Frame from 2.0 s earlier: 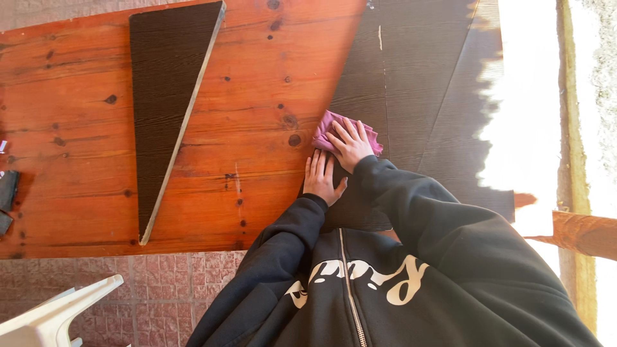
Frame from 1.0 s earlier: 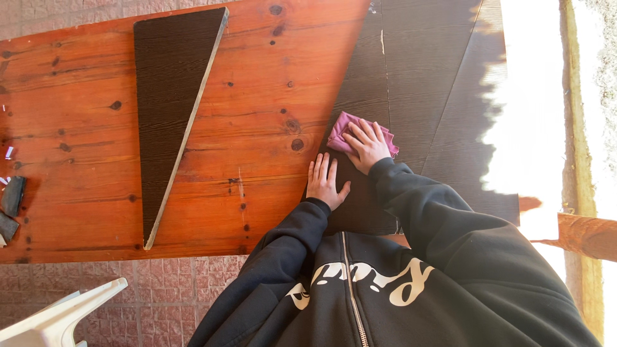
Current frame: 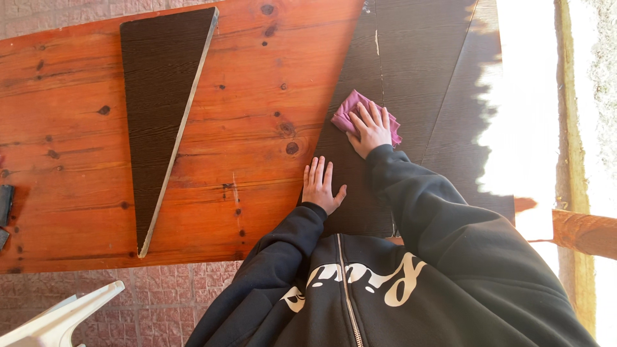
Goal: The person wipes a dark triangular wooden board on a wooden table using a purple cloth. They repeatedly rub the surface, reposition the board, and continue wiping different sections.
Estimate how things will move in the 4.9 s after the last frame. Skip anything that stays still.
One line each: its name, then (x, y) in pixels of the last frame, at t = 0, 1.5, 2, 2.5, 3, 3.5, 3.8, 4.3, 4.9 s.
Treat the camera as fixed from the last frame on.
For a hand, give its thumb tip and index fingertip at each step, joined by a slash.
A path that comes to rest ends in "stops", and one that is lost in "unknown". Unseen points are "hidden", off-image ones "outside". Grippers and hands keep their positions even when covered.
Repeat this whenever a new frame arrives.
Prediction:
purple cloth: (364, 117) (357, 115) (344, 113) (351, 96) (359, 104) (348, 99) (364, 101) (357, 82) (365, 81)
left hand: (345, 186)/(332, 163) (344, 156)/(333, 132) (345, 155)/(333, 132) (346, 154)/(334, 130) (343, 154)/(332, 131) (342, 151)/(329, 127) (346, 135)/(330, 109) (349, 130)/(332, 107) (349, 130)/(333, 106)
right hand: (347, 135)/(348, 113) (344, 133)/(339, 113) (333, 131)/(326, 113) (336, 118)/(331, 98) (345, 122)/(339, 105) (334, 119)/(329, 101) (351, 119)/(346, 100) (342, 102)/(340, 83) (351, 93)/(348, 78)

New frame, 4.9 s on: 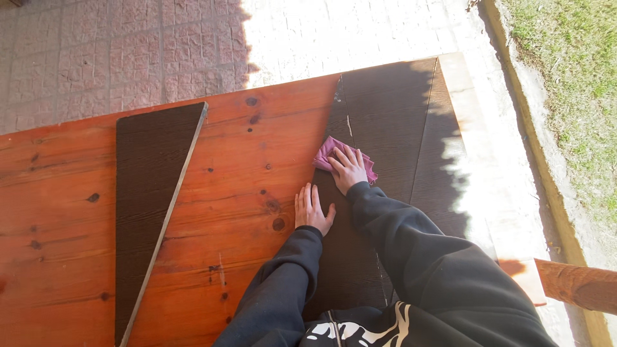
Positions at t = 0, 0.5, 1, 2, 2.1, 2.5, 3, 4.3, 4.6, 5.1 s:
purple cloth: (343, 159) (336, 171) (328, 166) (340, 165) (342, 159) (343, 157) (344, 148) (340, 125) (339, 142) (342, 132)
left hand: (333, 206)/(316, 184) (331, 206)/(313, 184) (331, 204)/(314, 183) (332, 205)/(315, 183) (332, 204)/(315, 184) (332, 205)/(315, 184) (338, 203)/(330, 181) (342, 190)/(332, 167) (342, 190)/(332, 167) (342, 185)/(333, 163)
right hand: (332, 170)/(328, 158) (327, 185)/(321, 171) (317, 180)/(311, 165) (330, 181)/(324, 166) (332, 175)/(326, 159) (331, 172)/(328, 155) (333, 165)/(330, 148) (327, 141)/(324, 124) (327, 157)/(322, 142) (329, 146)/(327, 129)

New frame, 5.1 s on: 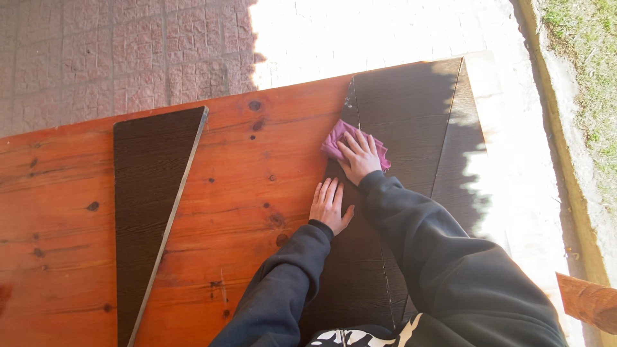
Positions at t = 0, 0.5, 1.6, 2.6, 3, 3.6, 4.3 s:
purple cloth: (354, 146) (359, 133) (343, 128) (352, 100) (347, 116) (348, 111) (352, 96)
left hand: (353, 205)/(343, 182) (354, 191)/(344, 168) stops
right hand: (340, 161)/(337, 142) (343, 149)/(341, 129) (329, 144)/(328, 124) (335, 112)/(335, 94) (332, 130)/(331, 113) (332, 127)/(333, 109) (336, 108)/(337, 91)

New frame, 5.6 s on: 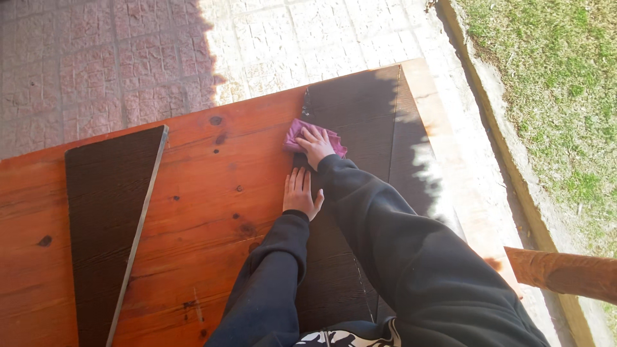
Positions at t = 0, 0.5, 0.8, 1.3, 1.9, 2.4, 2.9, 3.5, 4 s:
purple cloth: (314, 139) (328, 176) (339, 196) (404, 284) (455, 310) (512, 300) (548, 267) (503, 262) (509, 280)
left hand: (319, 192)/(308, 173) (321, 206)/(314, 188) (322, 250)/(316, 231) (351, 294)/(350, 278) (396, 308)/(394, 290) (439, 282)/(436, 263) (464, 284)/(465, 262) (470, 283)/(475, 260) (432, 288)/(427, 266)
right hand: (303, 153)/(294, 141) (324, 178)/(313, 169) (342, 202)/(339, 189) (404, 293)/(406, 277) (451, 322)/(457, 304) (505, 310)/(507, 292) (532, 279)/(542, 267) (472, 262)/(484, 248) (465, 261)/(475, 250)

